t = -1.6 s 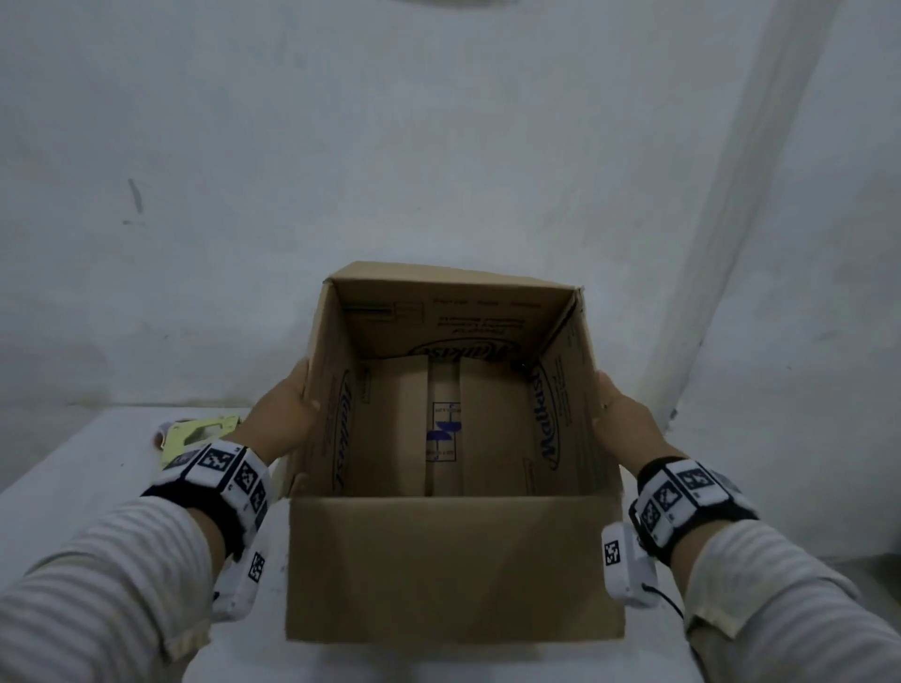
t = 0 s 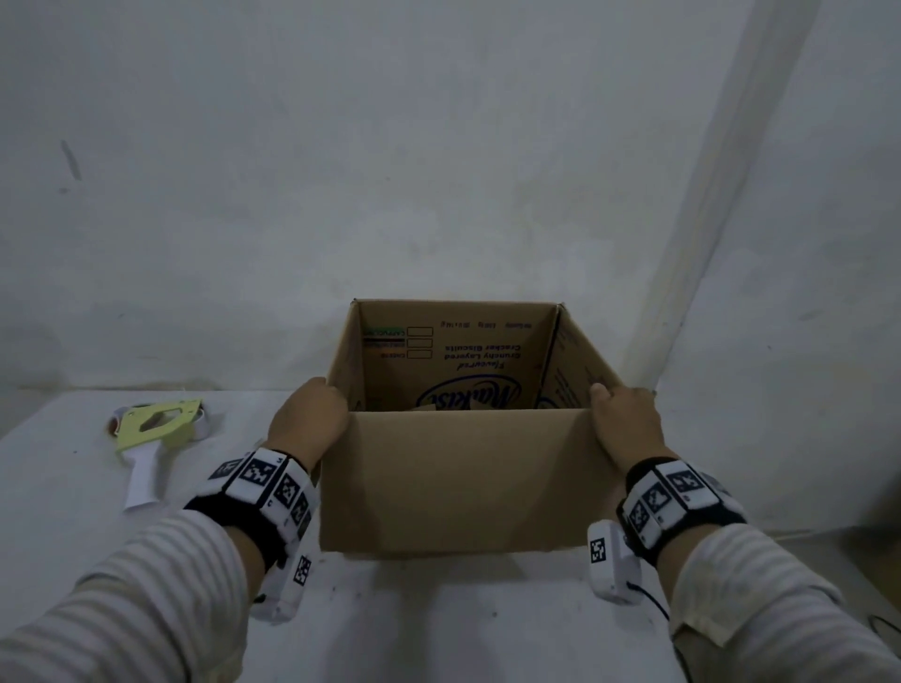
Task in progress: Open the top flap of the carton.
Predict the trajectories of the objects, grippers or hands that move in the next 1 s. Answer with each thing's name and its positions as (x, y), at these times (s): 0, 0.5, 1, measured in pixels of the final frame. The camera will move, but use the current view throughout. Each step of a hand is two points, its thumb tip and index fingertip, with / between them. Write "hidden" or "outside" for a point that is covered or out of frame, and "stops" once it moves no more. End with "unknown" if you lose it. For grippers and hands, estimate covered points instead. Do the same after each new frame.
open brown cardboard carton: (465, 425) (460, 403) (455, 383)
left hand: (326, 395)/(325, 400) (325, 369)/(321, 378) (327, 353)/(323, 365)

